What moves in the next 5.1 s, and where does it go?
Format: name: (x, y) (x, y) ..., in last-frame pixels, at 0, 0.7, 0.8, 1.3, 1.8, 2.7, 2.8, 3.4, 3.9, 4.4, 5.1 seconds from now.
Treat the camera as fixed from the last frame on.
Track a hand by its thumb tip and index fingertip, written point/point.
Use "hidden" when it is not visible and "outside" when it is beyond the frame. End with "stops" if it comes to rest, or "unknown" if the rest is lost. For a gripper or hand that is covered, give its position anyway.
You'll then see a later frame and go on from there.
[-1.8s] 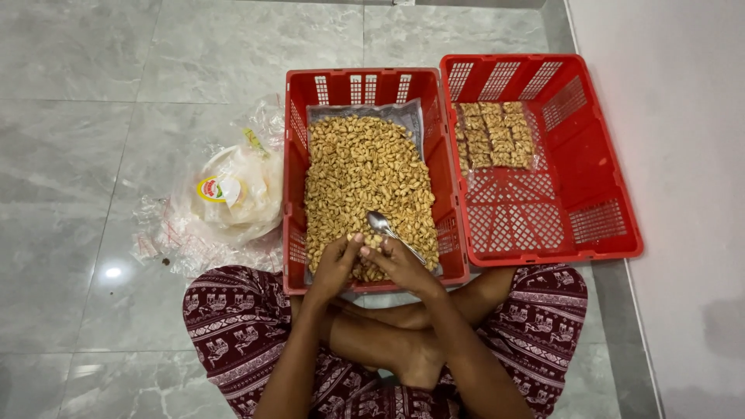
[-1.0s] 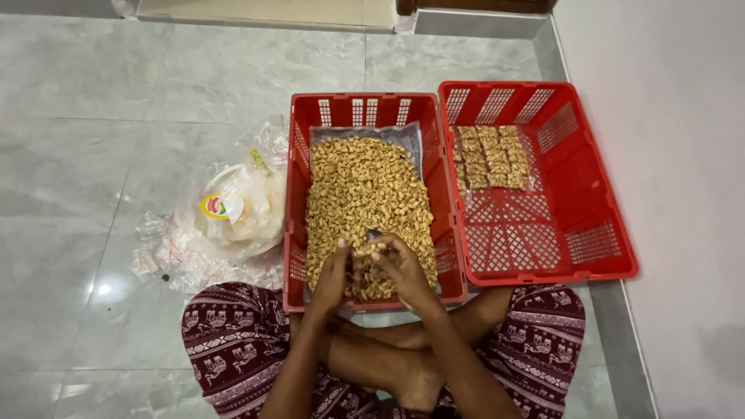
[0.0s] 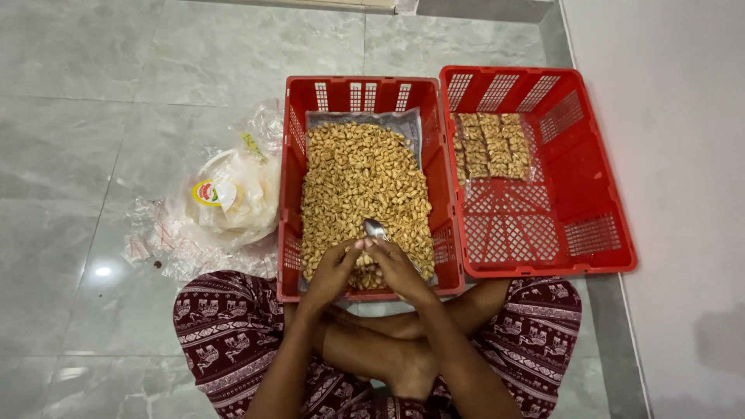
left hand: (361, 243)/(367, 252) (357, 242)/(357, 265) (353, 239)/(356, 261) (353, 241)/(355, 250) (361, 241)/(367, 251) (358, 242)/(362, 261) (358, 241)/(363, 259) (352, 241)/(361, 251) (361, 246)/(363, 261) (356, 239)/(356, 247) (360, 248)/(362, 254)
right hand: (367, 240)/(363, 252) (364, 245)/(363, 259) (365, 244)/(361, 254) (373, 245)/(367, 223) (368, 239)/(366, 255) (373, 232)/(360, 250) (374, 233)/(361, 251) (374, 240)/(372, 247) (365, 246)/(365, 244) stops

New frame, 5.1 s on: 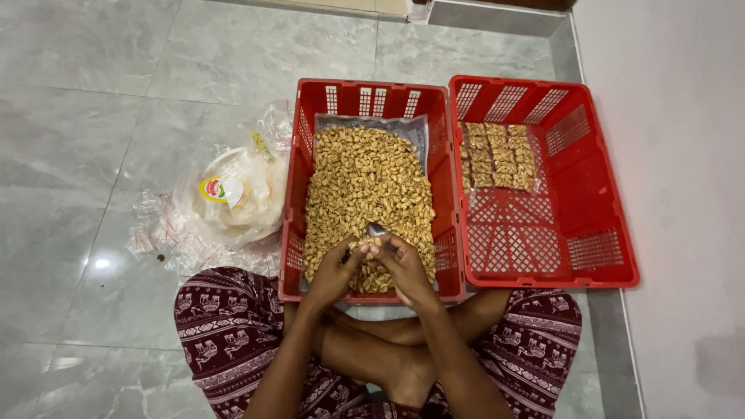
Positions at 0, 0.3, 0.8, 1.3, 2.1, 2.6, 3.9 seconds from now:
left hand: (365, 251)/(367, 257) (365, 249)/(367, 254) (360, 234)/(360, 248) (366, 253)/(361, 242) (361, 249)/(357, 245) (362, 247)/(358, 247) (363, 244)/(359, 239)

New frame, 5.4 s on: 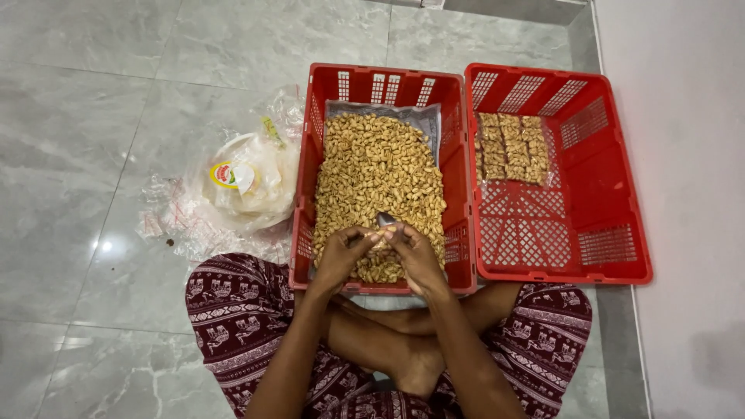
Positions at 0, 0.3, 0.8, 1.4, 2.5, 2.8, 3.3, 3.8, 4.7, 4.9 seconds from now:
right hand: (387, 232)/(386, 233) (385, 236)/(384, 232) (393, 233)/(397, 208) (384, 237)/(387, 234) (387, 235)/(388, 216) (384, 240)/(384, 234) (379, 253)/(379, 230) (385, 241)/(385, 236) (392, 245)/(388, 222) (386, 246)/(385, 237)

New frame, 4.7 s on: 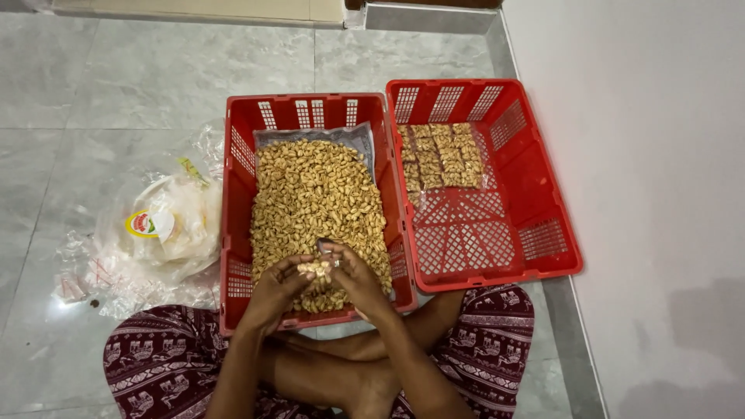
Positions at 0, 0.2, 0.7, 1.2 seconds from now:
left hand: (313, 277)/(310, 261) (312, 274)/(309, 263) (299, 260)/(310, 258) (316, 277)/(309, 257)

